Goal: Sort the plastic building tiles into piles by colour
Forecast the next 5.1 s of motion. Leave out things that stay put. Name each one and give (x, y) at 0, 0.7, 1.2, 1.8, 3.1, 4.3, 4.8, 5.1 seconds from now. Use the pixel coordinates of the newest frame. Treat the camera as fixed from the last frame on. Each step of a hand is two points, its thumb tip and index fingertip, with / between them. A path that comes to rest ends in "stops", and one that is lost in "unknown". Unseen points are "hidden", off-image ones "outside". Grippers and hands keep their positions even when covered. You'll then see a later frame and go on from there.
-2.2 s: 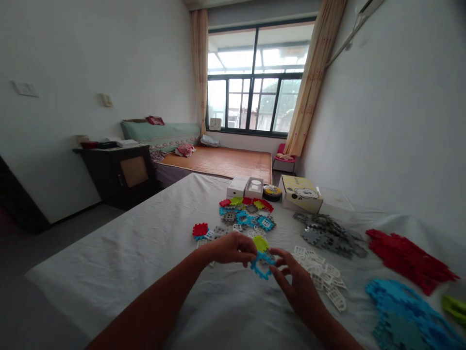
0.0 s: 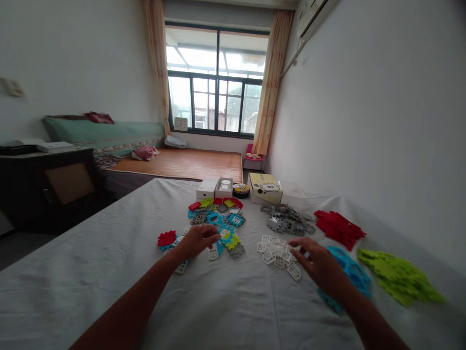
blue tile with white centre: (226, 235) (287, 253) hidden hidden hidden hidden hidden hidden
lime green tile: (232, 241) (232, 241) (232, 241) (232, 241) (232, 244) (212, 246) stops
solid grey tile: (237, 251) (237, 251) (237, 251) (237, 251) (311, 229) hidden hidden hidden
grey frame tile: hidden hidden hidden hidden hidden (235, 256) (233, 263) (237, 271)
left hand: (219, 237)/(216, 242) (211, 233)/(214, 231) (221, 260)/(224, 232) (202, 237)/(213, 219) (233, 261)/(241, 251) (213, 252)/(217, 249) stops
right hand: (292, 249)/(289, 245) (293, 255)/(291, 244) (351, 257)/(345, 246) (245, 261)/(238, 262) (314, 234)/(312, 233) (240, 245)/(234, 249) (235, 274)/(228, 256) (237, 278)/(234, 266)

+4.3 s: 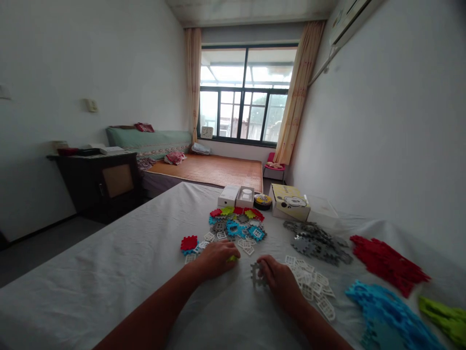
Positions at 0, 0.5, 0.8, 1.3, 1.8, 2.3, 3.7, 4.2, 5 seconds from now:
grey frame tile: (258, 273) (256, 281) (261, 292) (412, 302) (405, 305) (397, 309) (397, 309) (402, 301) (410, 292)
blue frame tile: (256, 232) (256, 232) (256, 232) (256, 232) (256, 232) (253, 232) (254, 268) (383, 282) hidden
left hand: (234, 264)/(238, 261) (233, 262)/(237, 261) (232, 261)/(236, 260) (235, 257)/(238, 258) (235, 258)/(238, 259) (231, 258)/(235, 257) (232, 256)/(235, 256) stops
right hand: (263, 262)/(256, 264) (256, 294)/(250, 272) (260, 299)/(256, 285) (394, 299)/(392, 294) (347, 294)/(340, 277) (256, 246)/(252, 232) (254, 280)/(252, 259) (378, 292)/(378, 271) (391, 292)/(390, 279)

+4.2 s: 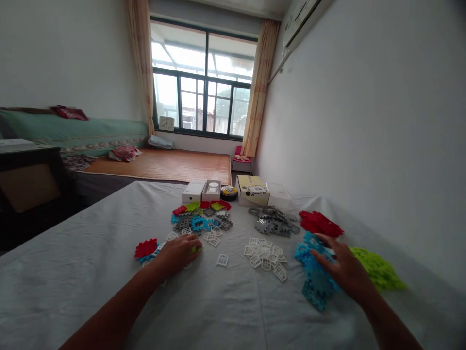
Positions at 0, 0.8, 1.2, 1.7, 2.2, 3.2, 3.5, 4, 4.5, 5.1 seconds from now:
grey frame tile: (328, 254) (333, 246) (283, 219) hidden hidden hidden hidden hidden hidden hidden
grey tile with white centre: hidden hidden hidden hidden hidden (171, 254) (179, 240) (193, 250) (248, 228) hidden
left hand: (198, 251)/(201, 251) (198, 250)/(201, 250) (197, 252)/(201, 252) (198, 252)/(201, 252) (185, 234)/(191, 234) (173, 270)/(184, 248) (179, 248)/(188, 230) (199, 262)/(211, 238) (195, 235)/(202, 228) (202, 257)/(201, 254)
right hand: (313, 252)/(314, 237) (322, 250)/(322, 240) (279, 218)/(281, 214) (299, 255)/(296, 251) (220, 269)/(216, 261) (235, 254)/(228, 250) (232, 257)/(224, 254) (222, 258)/(218, 254) (250, 229)/(252, 225) (234, 247)/(226, 245)

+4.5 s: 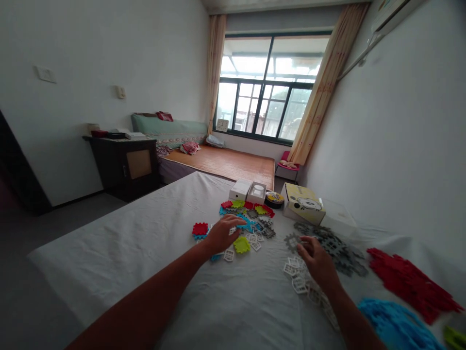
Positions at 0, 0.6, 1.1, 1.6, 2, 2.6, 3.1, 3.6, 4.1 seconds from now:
lime green tile: (242, 245) (243, 246) (269, 258) outside hidden hidden hidden hidden hidden
white lattice tile: hidden hidden hidden hidden (257, 243) (257, 253) (262, 251) (273, 253) (288, 260)
left hand: (241, 231)/(248, 226) (244, 253)/(243, 250) (256, 254)/(259, 251) (252, 249)/(257, 251) (242, 234)/(247, 235) (237, 234)/(243, 234) stops
right hand: (297, 245)/(299, 240) (278, 257)/(269, 251) (276, 260)/(272, 254) outside (337, 266)/(330, 255) (258, 260)/(254, 250) (262, 254)/(257, 252) (272, 252)/(272, 249) (285, 246)/(287, 254)

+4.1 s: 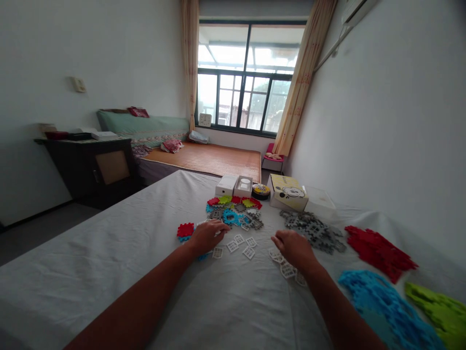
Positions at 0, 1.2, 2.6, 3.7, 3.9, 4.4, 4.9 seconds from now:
white lattice tile: (249, 252) (248, 254) (276, 249) hidden hidden hidden hidden
blue ring tile: (231, 218) (231, 218) (231, 218) (231, 218) (231, 218) (231, 218) (231, 234)
blue ring tile: hidden hidden (244, 223) (244, 223) (244, 223) (238, 223) (241, 243)
left hand: (225, 232)/(231, 232) (225, 233)/(230, 233) (225, 234)/(230, 234) (214, 219)/(218, 217) (214, 220)/(218, 218) (213, 221)/(218, 220) (223, 229)/(227, 227)
right hand: (272, 236)/(276, 243) (246, 259)/(246, 251) (275, 238)/(276, 241) (270, 235)/(264, 231) (260, 233)/(245, 225) (239, 231)/(237, 222) (249, 253)/(243, 242)

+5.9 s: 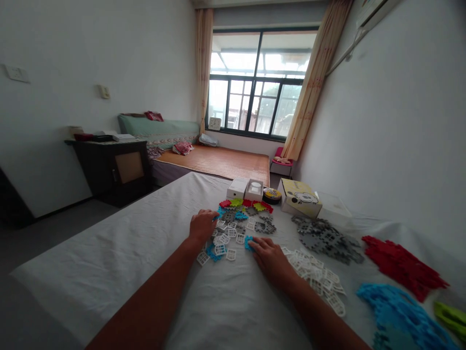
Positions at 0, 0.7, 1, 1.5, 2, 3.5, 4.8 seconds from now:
red tile: (198, 230) (198, 230) (198, 230) (242, 245) (221, 217) (218, 218) (217, 220)
blue ring tile: (250, 243) (249, 251) (251, 246) (252, 234) (258, 225) stops
white lattice tile: hidden hidden hidden hidden (243, 250) (243, 250) (253, 253)
left hand: (216, 220)/(220, 216) (225, 215)/(227, 211) (225, 221)/(223, 216) (245, 241)/(246, 237) (224, 217)/(229, 212) (221, 221)/(224, 217) (221, 220)/(224, 217)
right hand: (254, 254)/(247, 244) (255, 253)/(250, 246) (256, 252)/(251, 244) (259, 247)/(254, 229) (261, 246)/(255, 225) (255, 257)/(251, 244) (259, 254)/(252, 252)

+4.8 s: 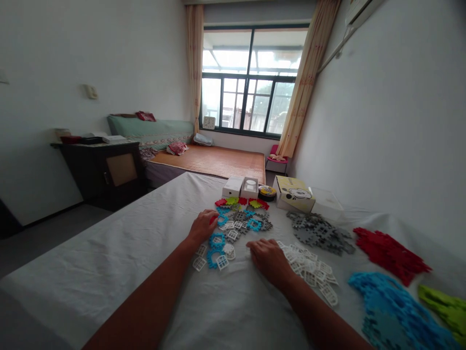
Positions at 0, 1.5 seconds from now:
white lattice tile: (249, 250) (281, 247)
right hand: (255, 251)/(248, 249) (281, 242)/(276, 244)

